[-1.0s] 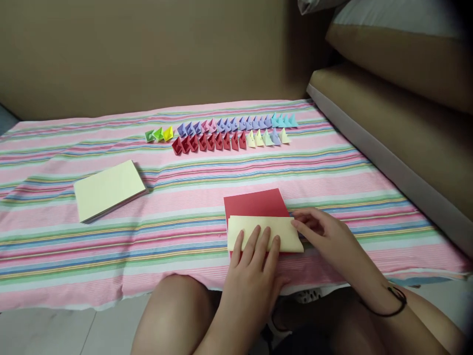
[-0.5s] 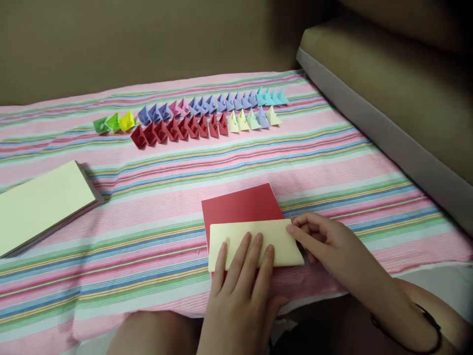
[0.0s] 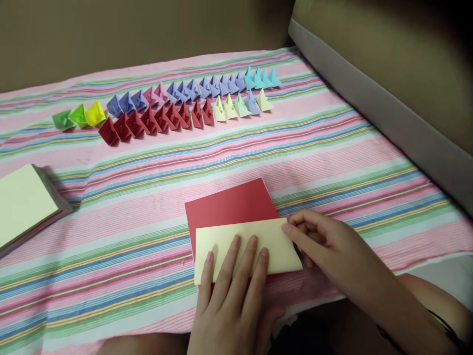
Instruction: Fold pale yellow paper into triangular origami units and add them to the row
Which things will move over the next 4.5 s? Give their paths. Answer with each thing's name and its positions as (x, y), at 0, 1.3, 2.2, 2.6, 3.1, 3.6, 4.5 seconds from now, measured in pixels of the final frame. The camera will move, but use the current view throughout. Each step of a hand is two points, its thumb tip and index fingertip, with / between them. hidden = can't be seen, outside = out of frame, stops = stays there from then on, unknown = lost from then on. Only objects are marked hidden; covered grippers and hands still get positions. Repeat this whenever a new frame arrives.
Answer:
folded pale yellow paper sheet: (247, 249) (247, 249) (244, 249) (208, 252) hidden hidden hidden
left hand: (266, 297)/(268, 255) (268, 300)/(268, 253) (262, 304)/(263, 267) unknown
right hand: (283, 226)/(285, 235) (286, 225)/(286, 235) (290, 230)/(294, 241) (315, 250)/(316, 263) unknown

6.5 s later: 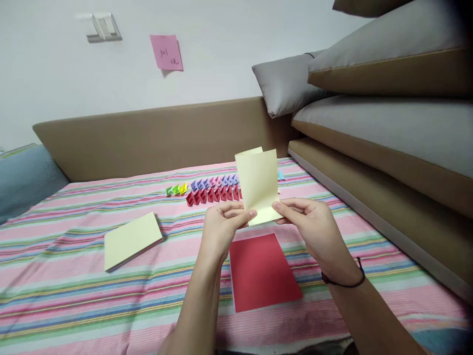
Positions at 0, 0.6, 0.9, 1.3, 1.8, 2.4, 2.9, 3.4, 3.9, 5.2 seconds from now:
folded pale yellow paper sheet: (258, 188) (261, 184) (261, 182) (250, 194) (249, 197) (246, 205) (242, 210) (239, 208) (239, 210) (234, 220)
left hand: (259, 213)/(253, 209) (262, 219)/(253, 214) (260, 216)/(251, 213) (257, 212)/(252, 213) (249, 212)/(245, 213) (237, 206)/(233, 210) (229, 202)/(228, 203) (226, 201)/(220, 196) (224, 199)/(219, 193) (243, 199)/(232, 199)
right hand: (275, 203)/(271, 205) (277, 202)/(275, 203) (277, 201)/(274, 202) (269, 210)/(265, 211) (270, 211)/(263, 212) (269, 216)/(264, 222) (266, 220)/(260, 223) (268, 218)/(263, 222) (268, 219)/(264, 222) (267, 234)/(264, 245)

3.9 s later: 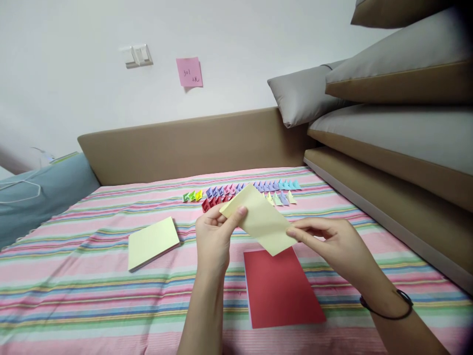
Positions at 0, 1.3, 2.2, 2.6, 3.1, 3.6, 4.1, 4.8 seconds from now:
folded pale yellow paper sheet: (259, 219) (257, 229) (280, 233) (286, 239) (288, 241) (292, 249) (285, 240) (262, 219)
left hand: (246, 208)/(240, 201) (267, 209)/(254, 208) (252, 213)/(240, 224) (254, 217)/(255, 213) (260, 219)/(243, 219) (256, 223)/(245, 225) (253, 210)/(238, 193) (263, 207)/(259, 204)
right hand: (289, 230)/(284, 233) (290, 246)/(287, 256) (313, 239)/(311, 248) (318, 244)/(315, 252) (321, 247)/(318, 253) (323, 253)/(318, 256) (313, 249)/(311, 254) (287, 238)/(285, 243)

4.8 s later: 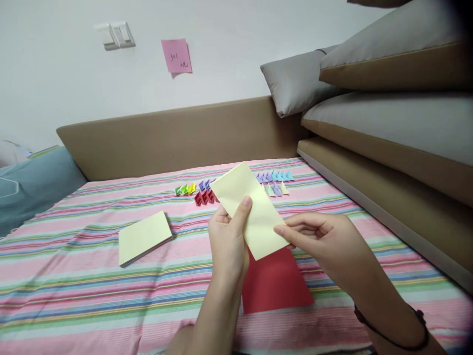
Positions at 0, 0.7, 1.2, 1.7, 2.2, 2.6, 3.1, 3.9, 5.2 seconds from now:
folded pale yellow paper sheet: (251, 210) (242, 212) (243, 213) (244, 213) (238, 210) (236, 210) (234, 209) (269, 219) (267, 224)
left hand: (251, 198)/(248, 195) (242, 199)/(233, 188) (239, 195)/(238, 192) (239, 194)/(240, 192) (226, 192)/(224, 190) (222, 192)/(217, 187) (227, 192)/(225, 189) (271, 206)/(271, 204) (271, 208)/(271, 206)
right hand: (276, 228)/(274, 233) (272, 235)/(271, 242) (273, 235)/(271, 239) (275, 234)/(273, 240) (270, 233)/(267, 234) (269, 228)/(269, 235) (270, 228)/(264, 225) (288, 219)/(284, 220) (278, 220)/(271, 218)

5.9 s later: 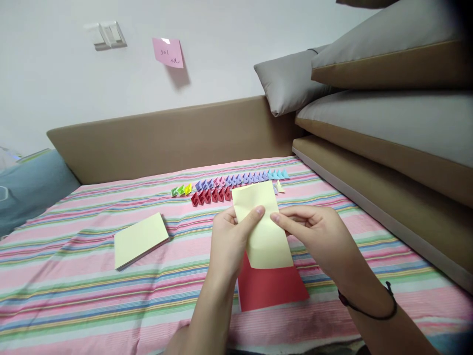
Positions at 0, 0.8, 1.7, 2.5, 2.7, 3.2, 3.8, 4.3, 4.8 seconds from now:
folded pale yellow paper sheet: (262, 224) (266, 225) (267, 213) (268, 215) (267, 215) (260, 226) (255, 235) (256, 237) (262, 243)
left hand: (265, 207)/(266, 210) (260, 213)/(259, 214) (274, 228)/(272, 219) (274, 232)/(274, 219) (274, 233)/(274, 220) (266, 212)/(258, 203) (259, 208)/(247, 204) (261, 207)/(249, 205) (251, 212)/(252, 206)
right hand: (271, 217)/(264, 214) (274, 212)/(266, 212) (277, 206)/(273, 204) (276, 208)/(273, 207) (274, 207)/(273, 207) (268, 217)/(263, 221) (268, 227)/(264, 233) stops

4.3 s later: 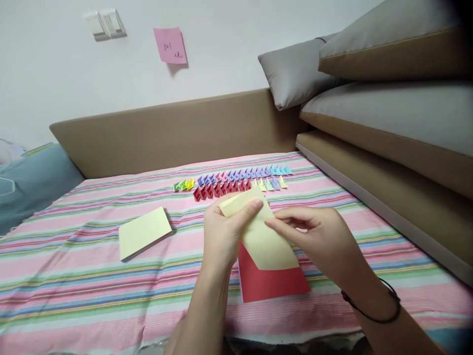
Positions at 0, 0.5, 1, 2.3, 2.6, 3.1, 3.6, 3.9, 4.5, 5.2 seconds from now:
folded pale yellow paper sheet: (259, 231) (264, 236) (267, 247) (272, 262) stops
left hand: (264, 200)/(252, 198) (253, 206)/(255, 200) (254, 220)/(256, 223) (260, 263)/(263, 266) (257, 262)/(259, 262) (252, 253)/(253, 254) (253, 252)/(250, 250) (252, 250)/(252, 245) (252, 246)/(251, 251) (260, 260)/(253, 245)
right hand: (270, 220)/(264, 227) (268, 222)/(263, 226) (268, 232)/(268, 238) (273, 251)/(279, 256) stops

